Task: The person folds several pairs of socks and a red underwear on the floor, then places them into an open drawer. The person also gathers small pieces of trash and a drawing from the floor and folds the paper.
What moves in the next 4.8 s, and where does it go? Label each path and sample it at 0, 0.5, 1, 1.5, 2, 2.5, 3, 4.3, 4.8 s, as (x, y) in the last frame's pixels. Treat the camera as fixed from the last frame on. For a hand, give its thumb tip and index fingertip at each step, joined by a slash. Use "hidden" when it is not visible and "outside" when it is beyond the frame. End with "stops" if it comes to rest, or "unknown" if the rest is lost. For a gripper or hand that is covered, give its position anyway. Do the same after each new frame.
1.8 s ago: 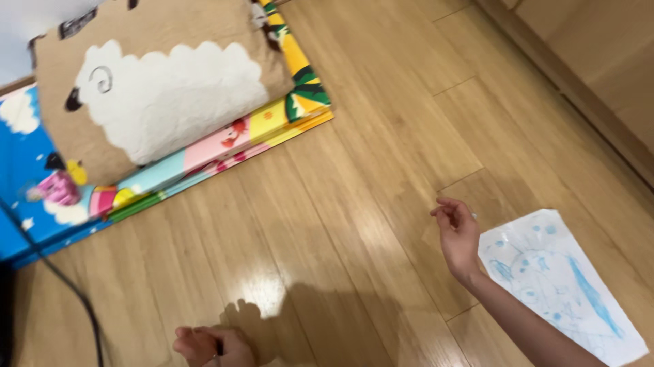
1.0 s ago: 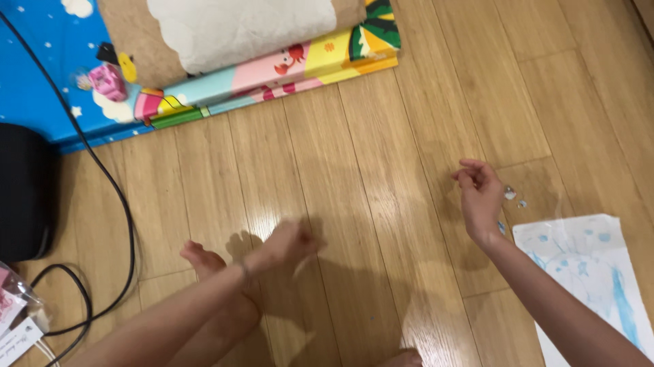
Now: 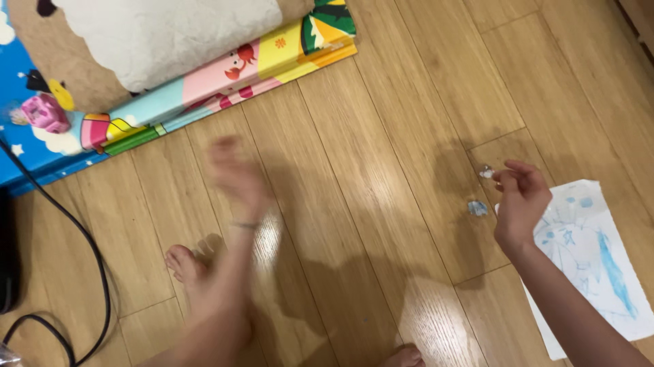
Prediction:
white paper with blue drawing: (585, 263) (585, 263) (585, 263) (585, 263) (594, 269) (584, 265) (604, 299) (591, 294) (580, 286)
left hand: (215, 155)/(218, 147) (371, 151)/(367, 133) (335, 134)/(315, 122) (561, 204)/(559, 154) (576, 252)/(589, 210) (546, 214)/(546, 174) (556, 186)/(574, 171) (554, 229)/(562, 232) (565, 237)/(573, 219)
right hand: (506, 174)/(507, 165) (538, 187)/(539, 176) outside (610, 334)/outside (557, 327)/(635, 318) (558, 330)/(634, 318) (574, 364)/(643, 357) (557, 358)/(624, 347) (566, 350)/(624, 348)

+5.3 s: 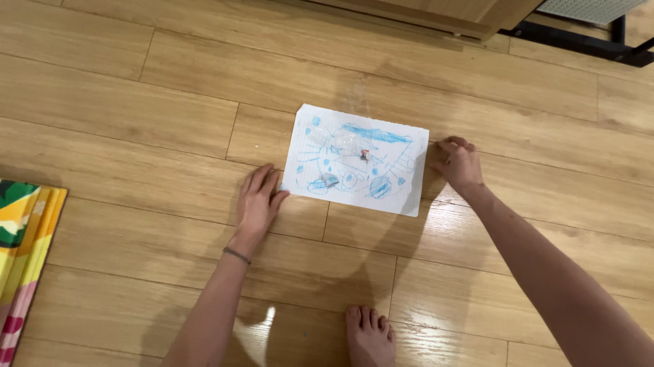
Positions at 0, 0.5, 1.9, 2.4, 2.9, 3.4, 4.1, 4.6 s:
white paper with blue drawing: (356, 160) (356, 160) (366, 151) (360, 148) (349, 152) (361, 155) (393, 167) (437, 165)
left hand: (289, 195)/(275, 169) (330, 179)/(311, 160) (301, 168)/(284, 155) (307, 174)/(287, 156) (303, 177)/(300, 154) (352, 200)/(365, 174) (238, 201)/(201, 197) (230, 135)/(224, 120)
right hand: (431, 167)/(440, 142) (428, 174)/(429, 161) (433, 155)/(435, 155) (401, 151)/(396, 146) (395, 171)/(407, 166) (381, 173)/(384, 150) (403, 171)/(402, 161) (444, 172)/(445, 159)

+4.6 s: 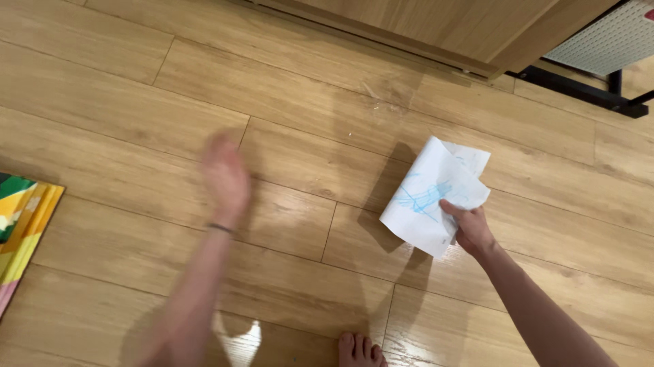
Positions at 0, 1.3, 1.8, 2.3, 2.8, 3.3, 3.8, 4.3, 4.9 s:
white paper with blue drawing: (435, 196) (493, 229) (472, 236) (430, 229) (438, 230) (392, 218) (372, 218) (378, 201) (328, 200)
clear plastic wrapper: (384, 96) (464, 167) (408, 202) (328, 221) (401, 194) (417, 198) (399, 218) hidden hidden
left hand: (234, 149)/(230, 134) (449, 167)/(460, 151) (373, 215)/(386, 204) (326, 223)/(301, 182) (377, 199)/(399, 185) (396, 203)/(393, 191) (382, 226)/(375, 194) (365, 203)/(359, 176) (346, 201)/(330, 203)
right hand: (443, 203)/(443, 190) (499, 231)/(497, 221) (478, 238)/(473, 227) (440, 229)/(437, 219) (447, 232)/(444, 224) (401, 221)/(397, 208) (385, 209)/(378, 194) (385, 209)/(387, 197) (374, 213)/(331, 202)

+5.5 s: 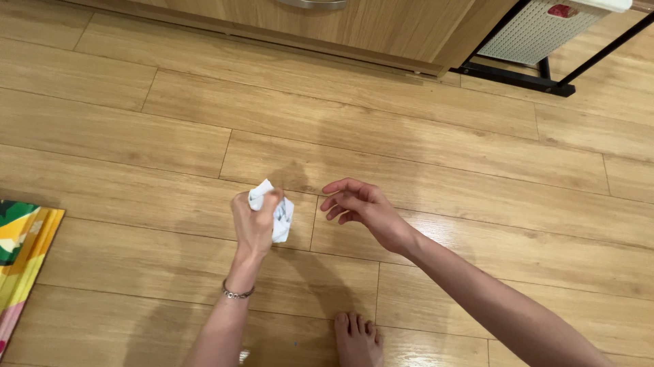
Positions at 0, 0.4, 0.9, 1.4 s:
white paper with blue drawing: (272, 210) (254, 203) (262, 203) (277, 205)
left hand: (278, 192)/(285, 202) (259, 177)/(258, 199) (278, 178)/(270, 183) (295, 181)/(287, 188)
right hand: (341, 195)/(327, 193) (363, 182)/(350, 178) (456, 180)/(453, 168) (346, 333)/(349, 316)

